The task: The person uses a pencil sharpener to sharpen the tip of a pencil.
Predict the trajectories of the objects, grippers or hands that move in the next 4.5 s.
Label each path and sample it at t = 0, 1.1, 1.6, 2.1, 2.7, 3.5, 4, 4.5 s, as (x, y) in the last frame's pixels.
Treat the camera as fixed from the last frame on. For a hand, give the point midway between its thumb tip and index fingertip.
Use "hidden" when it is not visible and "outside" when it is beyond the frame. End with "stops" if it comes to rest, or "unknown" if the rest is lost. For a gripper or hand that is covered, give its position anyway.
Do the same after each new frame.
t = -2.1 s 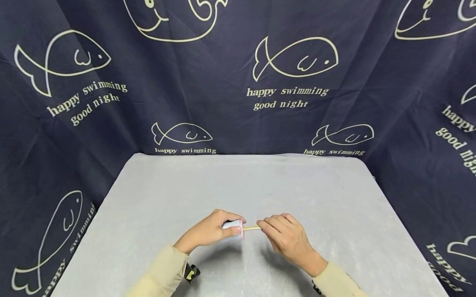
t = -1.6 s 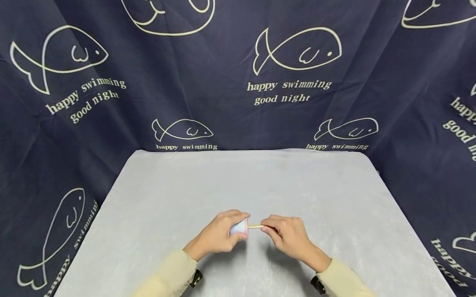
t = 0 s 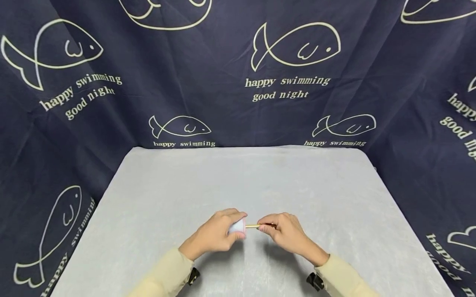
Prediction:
light blue and pink pencil sharpener: (237, 227) (233, 221) (236, 231) (236, 224) (234, 221) (241, 234) (234, 218) (237, 222)
left hand: (252, 226) (249, 221) (251, 231) (249, 222) (250, 223) (252, 230) (248, 217) (253, 224)
right hand: (261, 229) (260, 220) (257, 234) (261, 223) (262, 222) (258, 233) (262, 218) (262, 224)

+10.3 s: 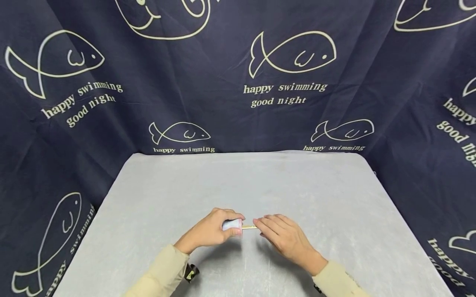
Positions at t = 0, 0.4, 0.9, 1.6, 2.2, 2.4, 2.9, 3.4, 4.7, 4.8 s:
light blue and pink pencil sharpener: (232, 225) (236, 232) (240, 242) (241, 228) (236, 226) (238, 229) (240, 235) (241, 235) (238, 228) (238, 228)
yellow wooden pencil: (254, 228) (257, 233) (258, 239) (260, 226) (257, 228) (258, 229) (259, 231) (261, 232) (259, 226) (258, 227)
left hand: (248, 227) (253, 233) (254, 240) (255, 225) (252, 225) (253, 227) (255, 232) (256, 232) (253, 226) (253, 227)
right hand: (262, 227) (264, 232) (260, 243) (267, 226) (265, 227) (265, 230) (263, 236) (263, 235) (266, 225) (266, 226)

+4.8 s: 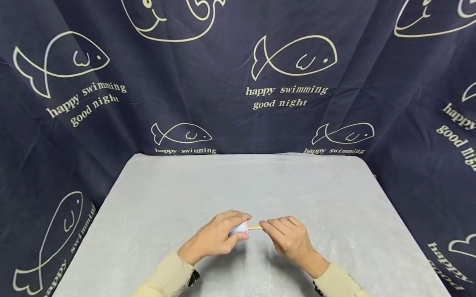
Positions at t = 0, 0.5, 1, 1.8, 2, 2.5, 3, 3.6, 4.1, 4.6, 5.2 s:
light blue and pink pencil sharpener: (239, 229) (243, 237) (237, 223) (237, 229) (239, 233) (247, 243) (239, 225) (234, 223) (238, 232) (243, 239) (233, 221)
yellow wooden pencil: (260, 228) (260, 233) (256, 222) (257, 230) (259, 232) (262, 239) (259, 223) (256, 225) (259, 231) (260, 237) (253, 223)
left hand: (254, 227) (258, 233) (252, 221) (254, 230) (255, 231) (261, 241) (253, 223) (251, 224) (255, 232) (257, 237) (249, 222)
right hand: (267, 226) (262, 237) (261, 224) (262, 230) (261, 233) (267, 242) (263, 226) (263, 224) (264, 233) (262, 240) (262, 223)

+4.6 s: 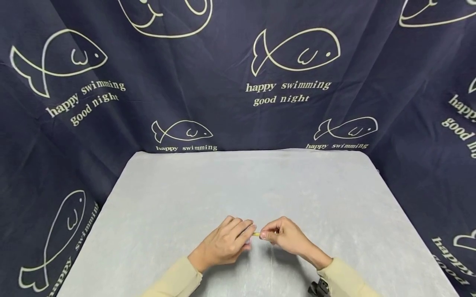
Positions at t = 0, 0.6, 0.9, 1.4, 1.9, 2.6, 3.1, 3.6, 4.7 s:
light blue and pink pencil sharpener: (245, 237) (234, 219) (234, 223) (235, 230) (242, 231) (239, 224) (235, 226) (241, 232) (237, 225)
yellow wooden pencil: (261, 234) (255, 221) (255, 224) (256, 228) (262, 230) (259, 224) (257, 228) (260, 230) (258, 224)
left hand: (259, 235) (251, 219) (251, 221) (254, 225) (258, 230) (253, 222) (252, 225) (258, 230) (253, 225)
right hand: (264, 238) (263, 221) (261, 222) (261, 226) (261, 233) (262, 228) (263, 227) (263, 234) (263, 227)

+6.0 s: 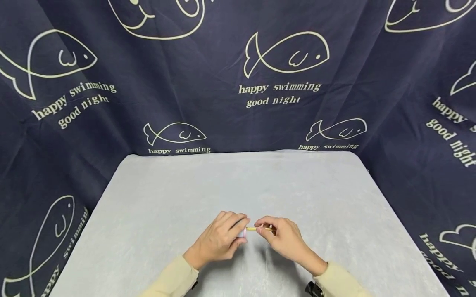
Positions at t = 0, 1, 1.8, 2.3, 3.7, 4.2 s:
right hand: (260, 231) (263, 226) (260, 241) (258, 224) (259, 240) (258, 228)

